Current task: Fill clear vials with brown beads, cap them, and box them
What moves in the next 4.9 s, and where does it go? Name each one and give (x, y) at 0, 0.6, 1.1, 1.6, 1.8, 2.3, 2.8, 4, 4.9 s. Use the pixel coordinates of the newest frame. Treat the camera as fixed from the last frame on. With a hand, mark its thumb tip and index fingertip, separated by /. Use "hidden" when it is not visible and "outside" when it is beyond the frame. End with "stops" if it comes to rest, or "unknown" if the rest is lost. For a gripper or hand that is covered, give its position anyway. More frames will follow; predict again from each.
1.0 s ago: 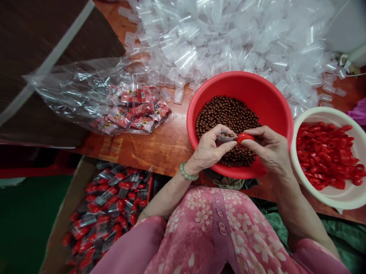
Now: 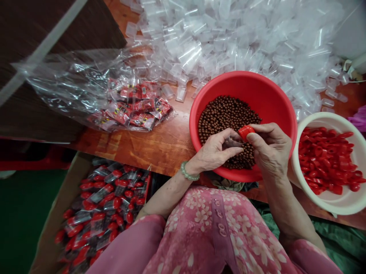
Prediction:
clear plastic vial: (232, 142) (232, 142) (228, 138) (229, 141) (227, 146) (225, 154) hidden hidden hidden
red plastic cap: (246, 132) (240, 133) (232, 129) (232, 130) (231, 135) (225, 142) hidden hidden hidden
clear plastic vial: hidden hidden hidden hidden hidden hidden hidden (231, 113) (236, 140)
left hand: (245, 150)/(240, 144) (246, 150)/(242, 143) (248, 140)/(238, 140) (245, 135)/(237, 145) (232, 118)/(236, 141) (222, 137)/(225, 143) (110, 170)/(105, 166) (226, 123)/(233, 97) (233, 149)/(233, 128)
right hand: (246, 133)/(248, 128) (240, 135)/(242, 131) (222, 149)/(231, 121) (219, 149)/(230, 123) (219, 150)/(227, 125) (216, 154)/(221, 133) (238, 146)/(239, 133) (246, 133)/(249, 110) (243, 138)/(242, 136)

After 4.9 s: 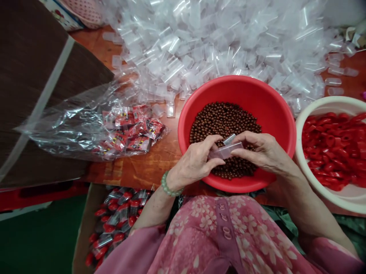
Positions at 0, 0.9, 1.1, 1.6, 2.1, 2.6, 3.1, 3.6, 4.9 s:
clear plastic vial: (226, 151) (223, 131) (223, 132) (229, 132) (225, 134) (216, 140) (223, 150) (223, 151) (218, 143)
left hand: (225, 162)/(222, 139) (208, 137)/(200, 114) (205, 137)/(201, 118) (200, 135)/(195, 119) (181, 132)/(186, 115) (213, 144)/(209, 124) (228, 156)/(231, 142) (229, 156)/(230, 146) (222, 159)/(221, 134)
right hand: (233, 149)/(233, 146) (229, 129)/(227, 131) (226, 132)/(225, 130) (230, 131)/(230, 131) (213, 148)/(209, 144) (219, 155)/(207, 139) (225, 161)/(221, 146) (224, 166)/(233, 153) unknown

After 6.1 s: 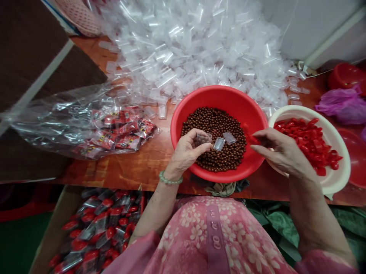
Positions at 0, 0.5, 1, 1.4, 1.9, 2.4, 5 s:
red plastic cap: hidden (217, 144) (215, 144) (220, 129) (211, 135) (208, 134) hidden
left hand: (214, 144)/(209, 139) (213, 142)/(205, 139) (217, 145)/(211, 139) (215, 145)/(217, 141) (214, 146)/(212, 146) (213, 141)/(213, 144) (135, 173)/(131, 164)
right hand: (252, 146)/(251, 138) (218, 149)/(216, 148) (215, 149)/(211, 146) (217, 133)/(219, 126) (212, 139)/(210, 135) (204, 156)/(203, 126) (218, 147)/(217, 142)

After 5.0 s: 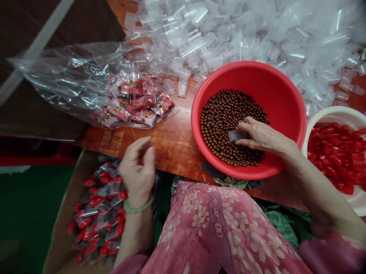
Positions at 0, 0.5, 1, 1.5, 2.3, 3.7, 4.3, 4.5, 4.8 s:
clear plastic vial: (237, 135) (233, 134) (229, 133) (223, 131) (242, 129) (233, 122) (232, 124) (233, 124) (230, 130)
left hand: (150, 152)/(146, 141) (206, 131)/(210, 121) (203, 131)/(210, 123) (202, 130)/(210, 121) (245, 136)/(242, 130) (242, 138)/(233, 122) (242, 139)/(234, 122) (243, 136)/(237, 123) (244, 138)/(235, 127)
right hand: (238, 140)/(237, 134) (229, 129)/(220, 128) (232, 133)/(224, 134) (221, 142)/(215, 127) (246, 141)/(242, 119) (312, 138)/(311, 130) unknown

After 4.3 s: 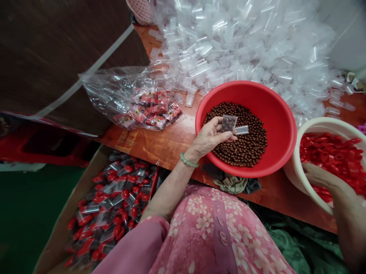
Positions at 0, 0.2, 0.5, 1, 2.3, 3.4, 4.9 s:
clear plastic vial: (228, 124) (229, 124) (225, 128) (224, 129) (224, 136) (226, 135) (225, 132)
red plastic cap: hidden hidden hidden (296, 142) (229, 131) (232, 129) (227, 124)
left hand: (235, 134)/(230, 123) (235, 132)/(232, 124) (236, 133)/(230, 127) (237, 135)/(232, 126) (236, 138)/(231, 139) (235, 138)/(236, 137) (237, 127)/(233, 131)

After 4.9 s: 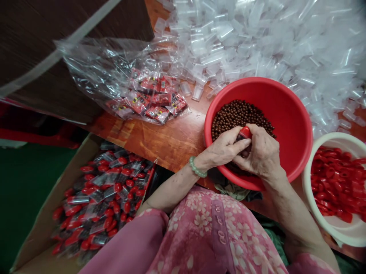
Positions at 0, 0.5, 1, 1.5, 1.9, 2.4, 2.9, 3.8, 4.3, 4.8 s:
clear plastic vial: (241, 142) (250, 165) (253, 168) (249, 152) (246, 155) (244, 152) (247, 151) hidden hidden hidden
red plastic cap: (245, 132) (256, 148) (259, 152) (255, 141) (253, 142) (248, 141) (252, 140) (129, 152) hidden hidden
clear plastic vial: (252, 133) (252, 133) (252, 133) (252, 133) (252, 133) (252, 133) (252, 133) (250, 134) (249, 135) (231, 139)
left hand: (260, 141)/(250, 142) (284, 201)/(273, 136) (276, 194)/(283, 146) (257, 153)/(257, 133) (255, 148)/(251, 138) (260, 146)/(252, 144) (266, 156)/(254, 130) (144, 155)/(130, 148) (135, 150)/(129, 146) (212, 131)/(205, 110)
right hand: (231, 149)/(241, 126) (241, 176)/(247, 140) (245, 178)/(250, 143) (238, 162)/(254, 130) (238, 161)/(257, 132) (233, 159)/(250, 134) (239, 160)/(254, 133) (257, 138)/(251, 127) (252, 139)/(247, 133) (236, 141)/(232, 140)

